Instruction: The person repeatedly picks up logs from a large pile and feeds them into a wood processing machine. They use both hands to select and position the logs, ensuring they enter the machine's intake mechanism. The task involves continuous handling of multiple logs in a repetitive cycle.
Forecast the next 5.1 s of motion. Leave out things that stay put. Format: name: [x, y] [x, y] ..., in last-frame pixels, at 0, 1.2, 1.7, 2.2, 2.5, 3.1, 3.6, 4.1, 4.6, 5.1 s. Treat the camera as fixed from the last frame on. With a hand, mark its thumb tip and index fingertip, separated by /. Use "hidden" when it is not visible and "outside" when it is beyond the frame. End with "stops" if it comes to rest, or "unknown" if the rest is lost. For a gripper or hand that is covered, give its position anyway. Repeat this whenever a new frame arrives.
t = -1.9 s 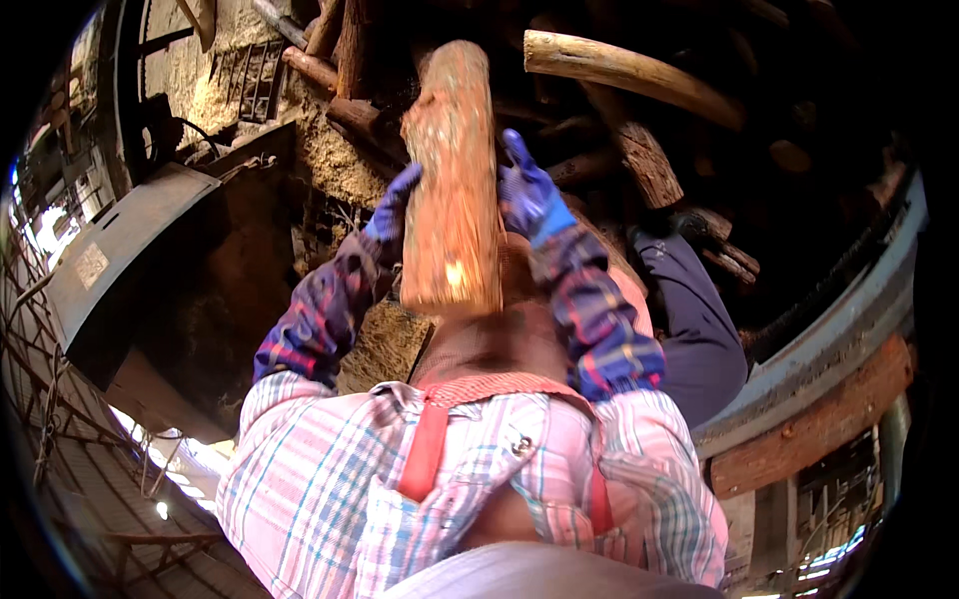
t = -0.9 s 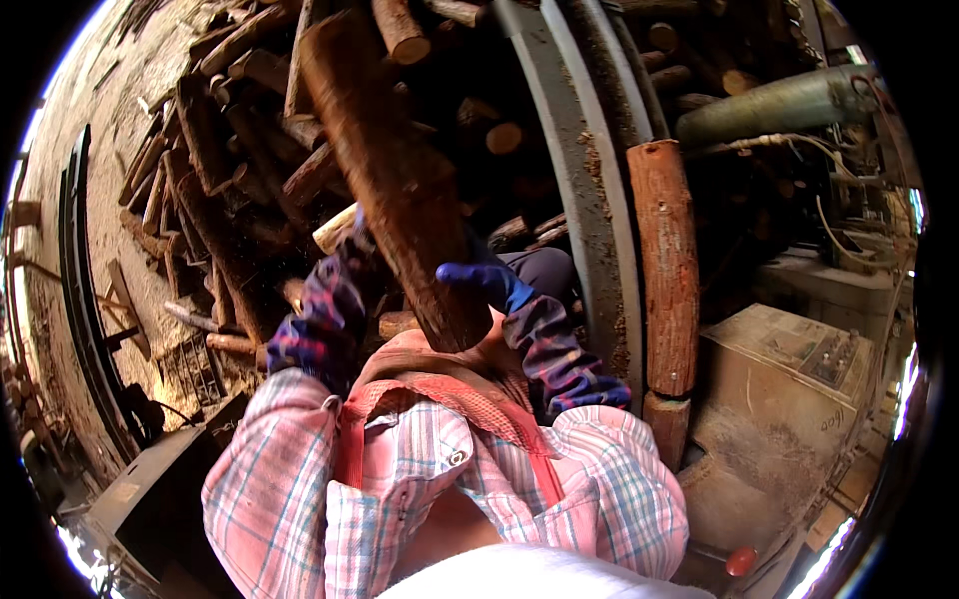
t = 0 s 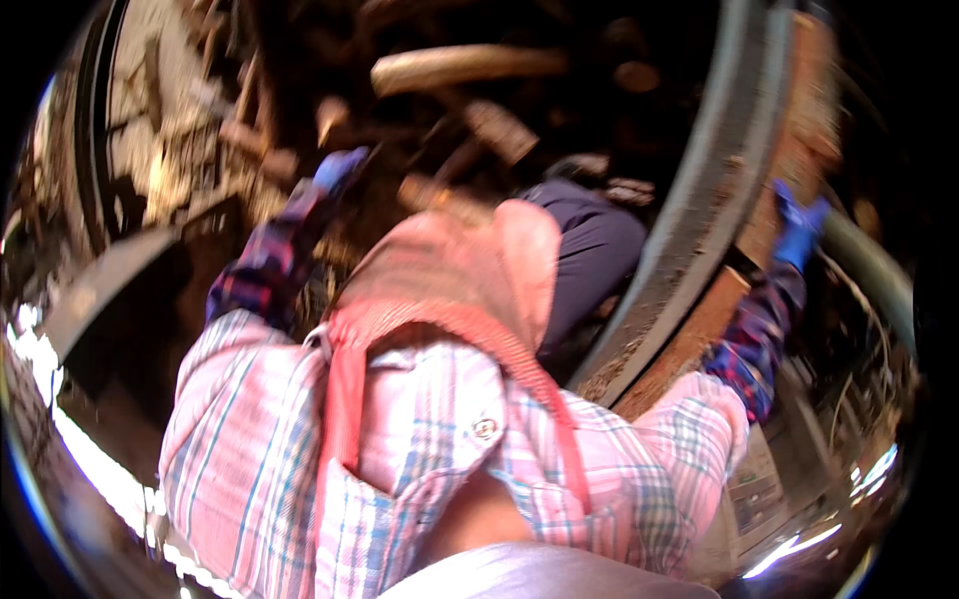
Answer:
thick knotty reddish log: [794, 142] [754, 240] stops
thick log with orange patch: [445, 201] [450, 221] [389, 249] [417, 100] [761, 85] [796, 98] [726, 315] stops
left hand: [363, 166]/[364, 166] [454, 223]/[475, 223] [368, 237]/[396, 251] [399, 216]/[383, 154] [433, 245]/[422, 211] [390, 178]/[385, 190] [364, 184]/[364, 195] [371, 193]/[374, 198] [371, 191]/[369, 195] [368, 190]/[363, 191]
right hand: [782, 187]/[809, 190] [464, 238]/[486, 211] [413, 231]/[408, 241] [451, 102]/[417, 98] [829, 141]/[813, 104] [794, 101]/[828, 111] [638, 160]/[669, 142] [631, 225]/[663, 218] [541, 302]/[549, 306] [517, 306]/[515, 303]

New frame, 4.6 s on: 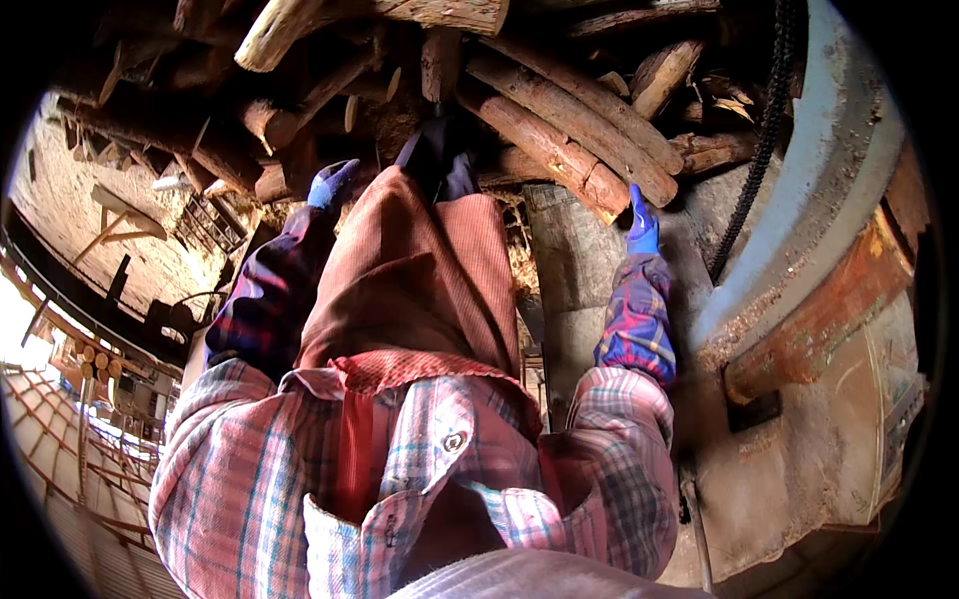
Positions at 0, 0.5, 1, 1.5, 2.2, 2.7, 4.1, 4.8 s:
reddish-brown bark log: [551, 153] [549, 156] [540, 204] [718, 548] hidden hidden [888, 364] [888, 364]
pale curved barkless log: [282, 27] [282, 27] [282, 27] [282, 27] [282, 27] [282, 27] [282, 27] outside
rough flaky-barked log: [442, 12] [442, 12] [442, 12] [442, 12] [442, 12] [442, 12] [442, 12] [419, 8]
left hand: [355, 163]/[359, 164] [350, 165]/[351, 164] [400, 148]/[407, 131] [774, 109]/[803, 169] unknown
right hand: [634, 190]/[645, 187] [606, 197]/[602, 189] [534, 234]/[595, 177] unknown

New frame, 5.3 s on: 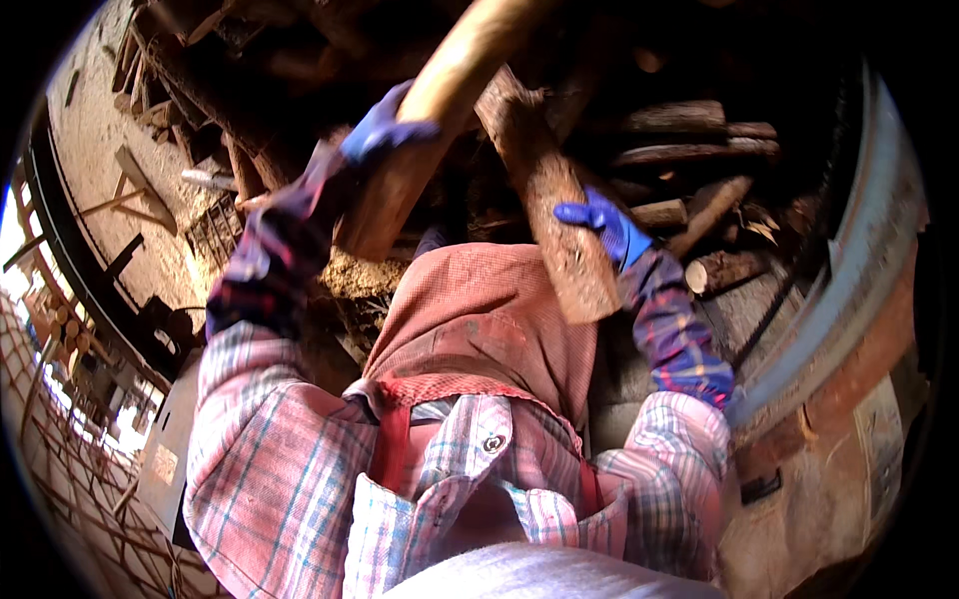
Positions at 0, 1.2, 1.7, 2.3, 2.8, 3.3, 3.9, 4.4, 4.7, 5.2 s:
pale curved barkless log: [432, 117] hidden hidden hidden hidden hidden hidden [899, 329] stops
left hand: [436, 129]/[424, 79] [512, 69]/outside [526, 71]/[478, 5] unknown

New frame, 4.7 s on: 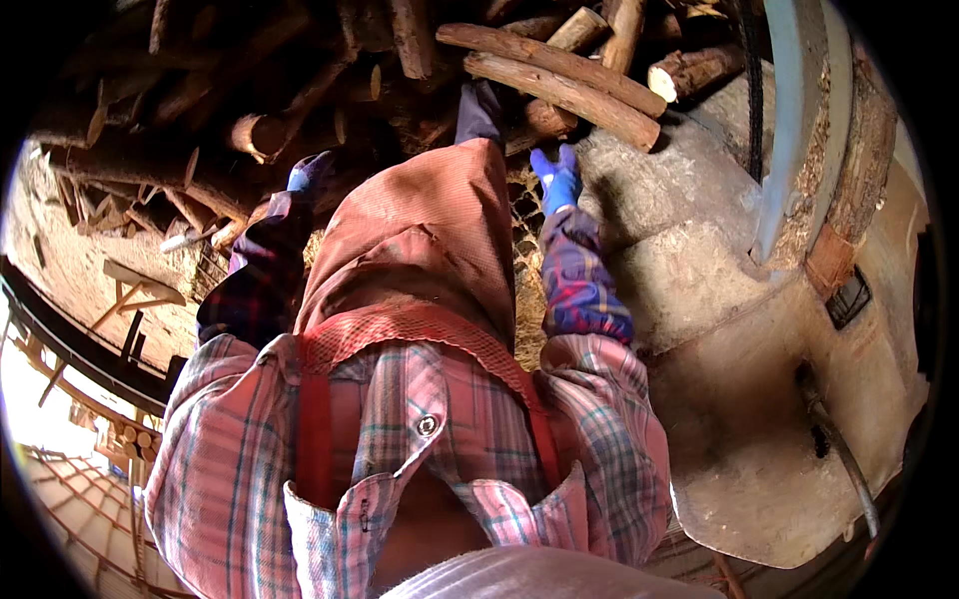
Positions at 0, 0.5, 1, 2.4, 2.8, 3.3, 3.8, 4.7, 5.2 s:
thin curved brown log: [554, 61] [562, 58] [560, 18] hidden hidden hidden hidden hidden hidden
left hand: [331, 150]/[334, 157] [509, 84]/[522, 48] [486, 58]/[491, 39] unknown
right hand: [538, 154]/[563, 149] [589, 129]/[600, 95] [596, 121]/[592, 94] unknown

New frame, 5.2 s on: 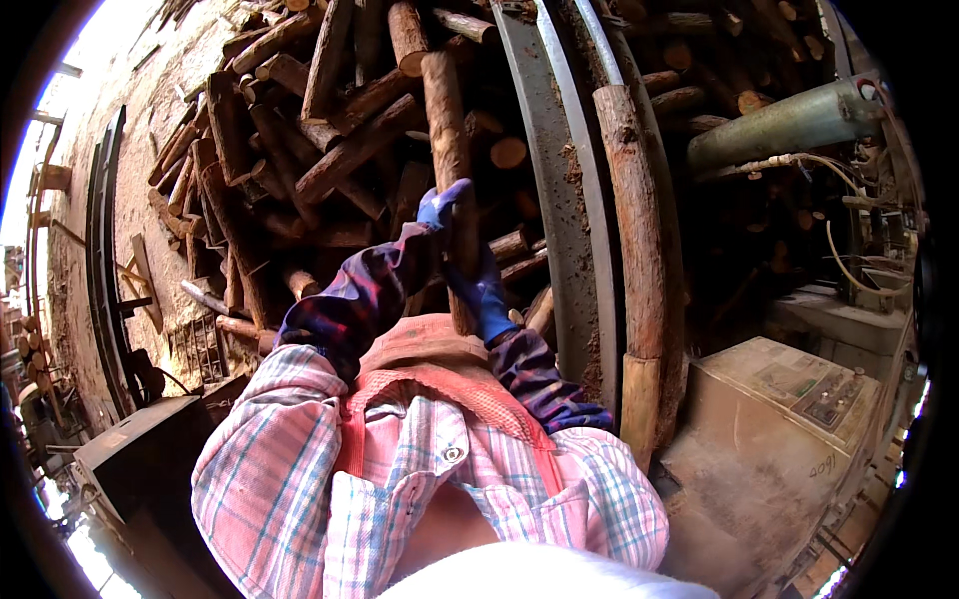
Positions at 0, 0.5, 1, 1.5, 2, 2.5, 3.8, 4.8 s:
thin curved brown log: [454, 192] outside [576, 44] [575, 84] [555, 275] stops
thin knotted log: hidden hidden hidden hidden hidden [315, 371] [338, 320] [620, 51]
left hand: [465, 184]/[463, 186] [431, 197]/[417, 176] [358, 283]/[345, 279] [356, 332]/[355, 334] [337, 338]/[335, 341] [316, 325]/[312, 325] [331, 309]/[345, 316] [430, 226]/[428, 203]
right hand: [447, 260]/[475, 232] [599, 7]/[639, 3] [597, 108]/[629, 92] [578, 137]/[617, 117] [437, 404]/[441, 406] [422, 467]/[416, 467] [334, 352]/[326, 355] [595, 53]/[630, 46]

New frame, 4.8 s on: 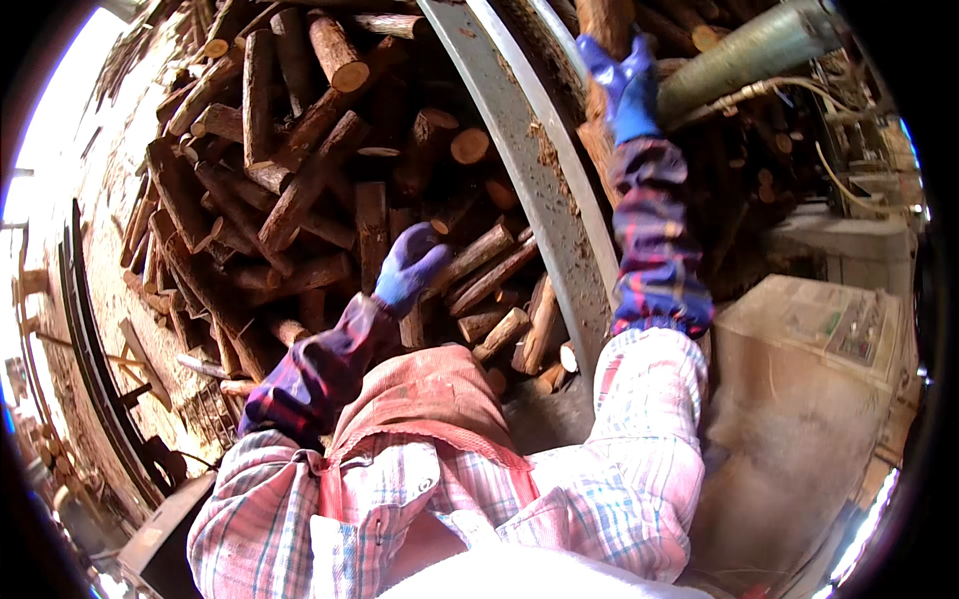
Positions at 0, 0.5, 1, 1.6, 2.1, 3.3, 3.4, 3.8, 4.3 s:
thin knotted log: [605, 37] [564, 60] [618, 169] stops
pale split log: [501, 334] [501, 334] [501, 334] [505, 344] [479, 371] [430, 225] [463, 191] [600, 20] [573, 55]
left hand: [441, 252]/[431, 227] [413, 292]/[399, 278] [425, 348]/[416, 334] [354, 397]/[351, 401] [353, 383]/[353, 387] [440, 268]/[421, 231] [456, 248]/[441, 201] [394, 326]/[388, 317] [397, 341]/[395, 335]
right hand: [580, 43]/[610, 29] [572, 107]/[605, 86] [489, 296]/[499, 282] [515, 318]/[534, 305] [478, 369]/[490, 358] [418, 317]/[438, 289] [449, 282]/[470, 248] [584, 41]/[619, 29] [589, 111]/[617, 88]

